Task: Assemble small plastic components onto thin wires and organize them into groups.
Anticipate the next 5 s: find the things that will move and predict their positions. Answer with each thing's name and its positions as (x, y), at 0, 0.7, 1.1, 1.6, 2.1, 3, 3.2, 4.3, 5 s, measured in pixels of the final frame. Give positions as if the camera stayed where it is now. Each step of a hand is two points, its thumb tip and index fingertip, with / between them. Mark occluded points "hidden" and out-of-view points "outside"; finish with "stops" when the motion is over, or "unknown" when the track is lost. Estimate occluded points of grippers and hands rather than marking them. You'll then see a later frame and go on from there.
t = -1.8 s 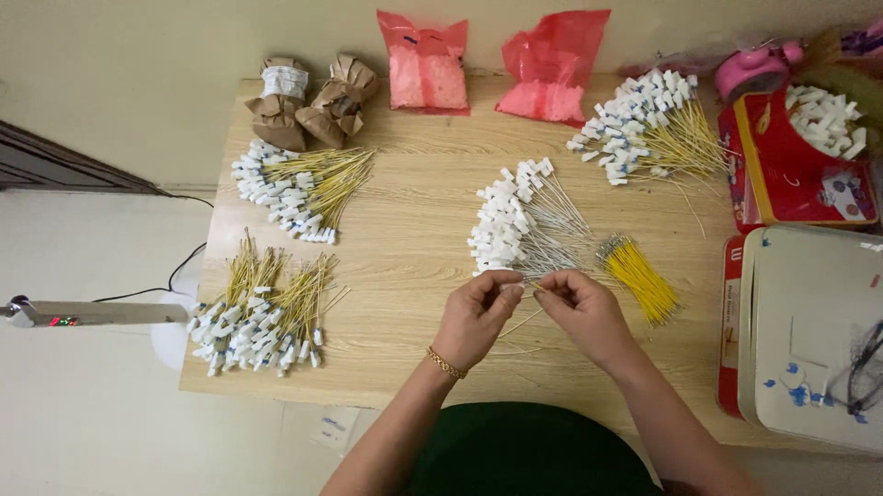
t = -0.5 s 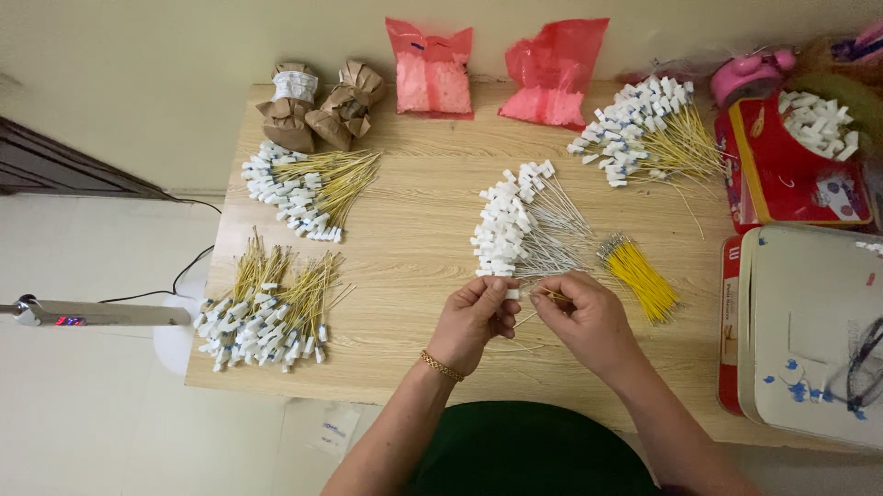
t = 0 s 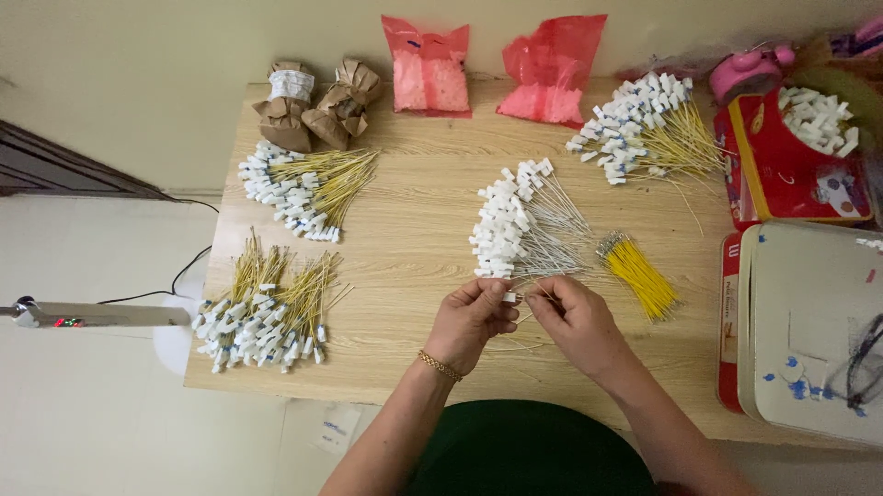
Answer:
small bunch of yellow wires: hidden hidden hidden hidden hidden hidden hidden (639, 264) (621, 246)
few thin yellow wires: (546, 295) (566, 289) (564, 285) (555, 268) (546, 277) (537, 278) (528, 279) hidden hidden
white connector with wire: (509, 296) (469, 325) (452, 323) hidden hidden hidden hidden hidden hidden
white connector with wire: hidden (499, 295) (501, 284) (504, 278) (514, 275) (516, 277) (513, 277) hidden hidden
left hand: (498, 283)/(507, 287) (482, 322)/(479, 318) (512, 298)/(510, 292) (513, 289)/(507, 274) (498, 272)/(505, 257) (502, 271)/(509, 264) (502, 273)/(506, 266) (506, 293)/(506, 274) (516, 231)/(523, 220)
right hand: (533, 302)/(529, 299) (563, 299)/(558, 298) (558, 291)/(556, 289) (544, 277)/(544, 265) (539, 282)/(537, 279) (535, 282)/(533, 280) (529, 281)/(527, 283) (629, 262)/(638, 262) (616, 252)/(614, 254)

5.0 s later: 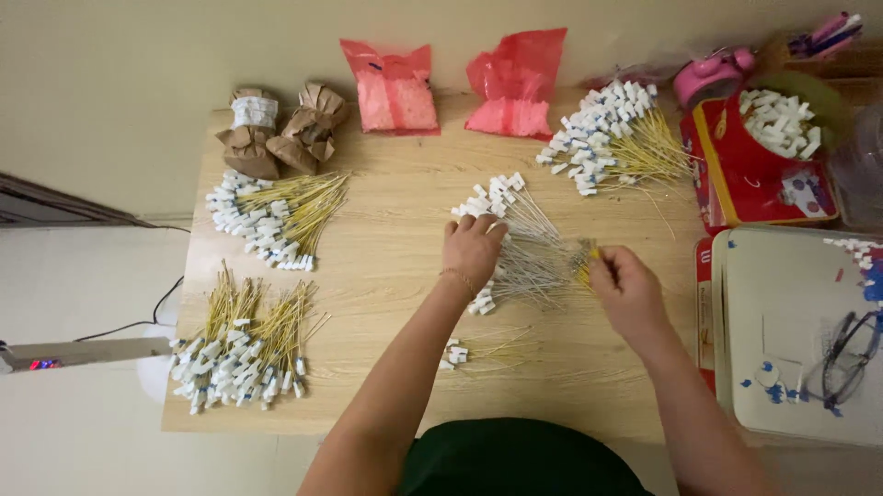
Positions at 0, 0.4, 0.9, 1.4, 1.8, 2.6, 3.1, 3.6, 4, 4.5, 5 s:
small bunch of yellow wires: (597, 258) (597, 267) (570, 268) (587, 313) (566, 297) (605, 266) (573, 254) (537, 262) (537, 266) (520, 282) (504, 286)
white connector with wire: hidden hidden hidden hidden hidden hidden (501, 223) (486, 250) (467, 248) (477, 272) (469, 284)
left hand: (496, 243)/(503, 232) (493, 240)/(493, 247) (477, 251)/(476, 242) (491, 238)/(494, 234) (494, 234)/(499, 233) (486, 227)/(491, 230) (500, 234)/(499, 220) (489, 252)/(485, 242) (468, 247)/(465, 241) (466, 270)/(467, 262) (460, 279)/(466, 273)
right hand: (592, 264)/(592, 266) (578, 276)/(578, 281) (545, 276)/(547, 276) (563, 320)/(555, 318) (542, 303)/(540, 299) (579, 277)/(582, 292) (544, 263)/(560, 268) (516, 263)/(526, 262) (519, 276)/(525, 274) (499, 290)/(504, 283) (489, 297)/(493, 290)

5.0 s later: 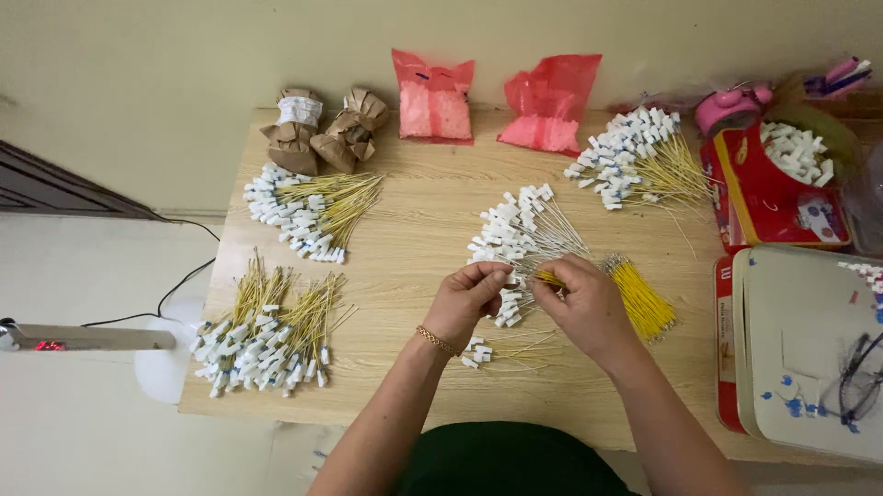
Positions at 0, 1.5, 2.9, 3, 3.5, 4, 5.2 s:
small bunch of yellow wires: (549, 278) (523, 297) (564, 294) (566, 294) (574, 293) (560, 291) (549, 291)
small group of assembled wired connectors: (494, 353) (494, 353) (411, 291) (414, 283) (410, 289) stops
white connector with wire: (512, 277) (506, 306) hidden hidden hidden hidden hidden
left hand: (502, 274)/(506, 269) (503, 302)/(503, 297) (410, 310)/(408, 305) (430, 298)/(425, 290) (513, 306)/(507, 296) (509, 294)/(512, 284) (508, 298)/(514, 292)
right hand: (534, 288)/(538, 281) (521, 304)/(522, 304) (557, 299)/(559, 308) (558, 298)/(559, 310) (556, 300)/(559, 304) (546, 298)/(548, 293) (537, 301)/(544, 308)

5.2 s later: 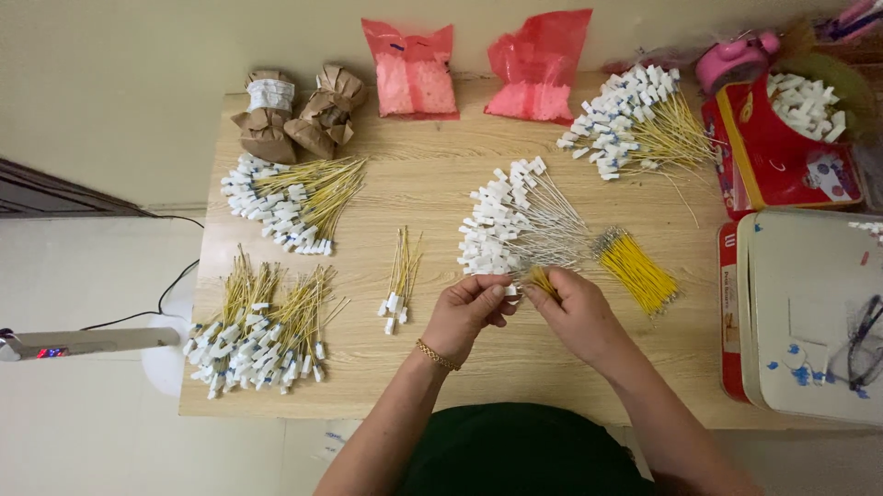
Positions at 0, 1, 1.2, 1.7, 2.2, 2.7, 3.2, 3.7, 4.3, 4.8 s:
small bunch of yellow wires: (541, 281) (607, 257) (588, 269) (587, 273) (574, 264) (537, 258) (542, 263) (550, 279) (543, 288) (530, 288)
white connector with wire: (510, 291) (488, 334) (484, 342) stops
white connector with wire: hidden hidden hidden hidden (469, 219) (504, 254) (506, 270) (498, 286) (500, 300) (499, 299)
left hand: (499, 288)/(506, 281) (497, 319)/(493, 308) (477, 259)/(478, 245) (456, 235)/(469, 220) (464, 229)/(470, 225) (502, 262)/(503, 251) (503, 271)/(508, 263) (495, 282)/(489, 255) (497, 289)/(494, 267) (496, 291)/(493, 275)
right hand: (529, 293)/(537, 298) (596, 262)/(597, 285) (582, 275)/(586, 289) (573, 279)/(572, 289) (558, 272)/(556, 271) (519, 272)/(521, 266) (525, 274)/(523, 271) (521, 295)/(525, 288) stops

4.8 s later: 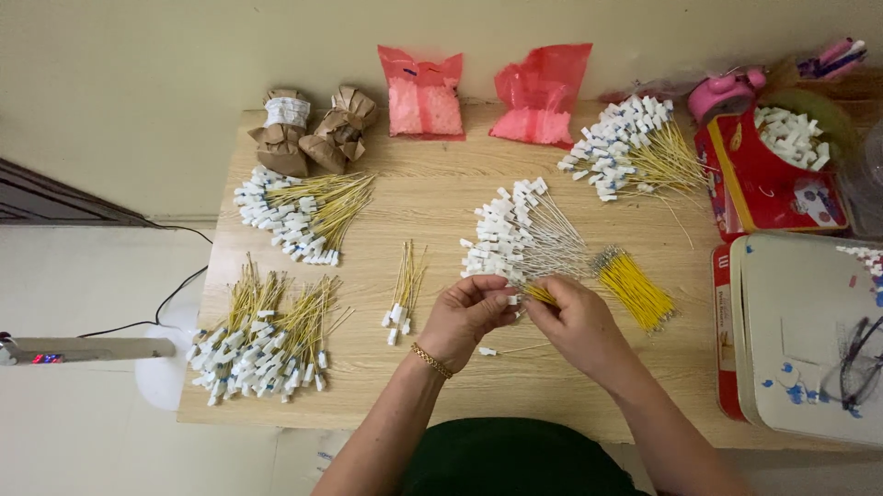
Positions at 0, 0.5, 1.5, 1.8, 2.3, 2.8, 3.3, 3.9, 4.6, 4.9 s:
pile of white connectors with white wires: (521, 238) (521, 238) (521, 238) (521, 238) (521, 238) (521, 238) (521, 238) (521, 238) (534, 220) (527, 213)
small bunch of yellow wires: (539, 293) (534, 332) (572, 274) (548, 279) (554, 289) (557, 302) (545, 307) (548, 331) (593, 287) (592, 292)
white connector with wire: (513, 299) (491, 333) (487, 345) stops
white connector with wire: hidden hidden (470, 233) (525, 273) (521, 289) (523, 304) (519, 312) (494, 337) (482, 342) (482, 342)
left hand: (506, 297)/(503, 281) (499, 342)/(495, 330) (473, 239)/(474, 230) (523, 286)/(524, 275) (512, 292)/(514, 285) (513, 297)/(519, 294) (509, 305)/(511, 303) (498, 340)/(495, 334) (529, 291)/(538, 260) (519, 267)/(518, 237)
right hand: (527, 305)/(530, 298) (530, 334)/(535, 341) (556, 283)/(561, 282) (538, 291)/(542, 289) (539, 300)/(537, 298) (541, 311)/(544, 308) (528, 317)/(533, 319) (539, 331)/(538, 336) (583, 289)/(580, 290) (572, 290)/(571, 289)

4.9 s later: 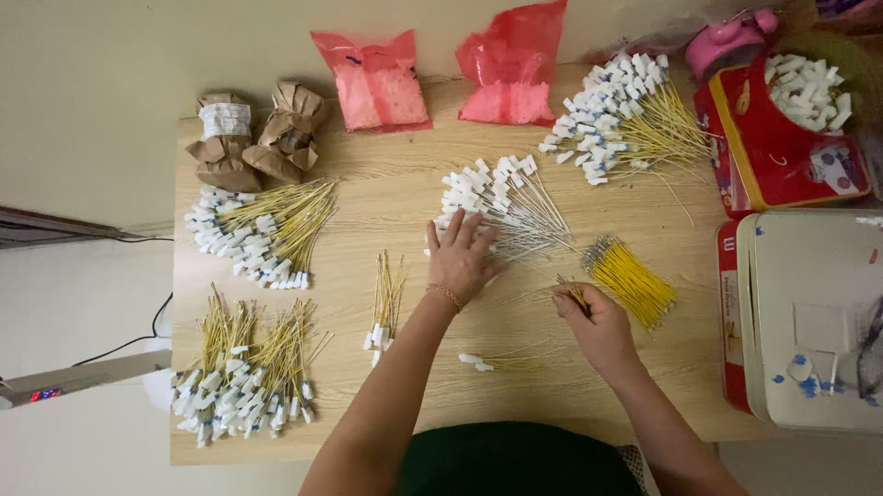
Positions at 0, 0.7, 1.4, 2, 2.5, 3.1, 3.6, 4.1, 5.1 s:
pile of white connectors with white wires: (502, 209) (487, 220) stops
small bunch of yellow wires: (577, 296) (551, 273) (519, 300) (496, 312) (556, 273) (543, 282) (537, 286) (514, 306) (519, 305)
white connector with wire: hidden (489, 261) (487, 305) (485, 320) (462, 357) stops
white connector with wire: hidden hidden hidden hidden hidden (470, 265) (478, 267) (471, 301) (477, 308)
left hand: (500, 265)/(497, 232) (492, 269)/(493, 249) (471, 294)/(487, 291) (473, 311)/(475, 316) (473, 304)/(469, 300) (479, 280)/(477, 280) (477, 281)/(479, 265) (478, 313)/(477, 293) (472, 312)/(476, 294)
right hand: (555, 296)/(555, 293) (532, 281)/(535, 279) (509, 311)/(507, 305) (499, 324)/(505, 324) (549, 286)/(544, 280) (534, 294)/(530, 288) (526, 296)/(526, 290) (505, 315)/(507, 303) (505, 317)/(510, 311)

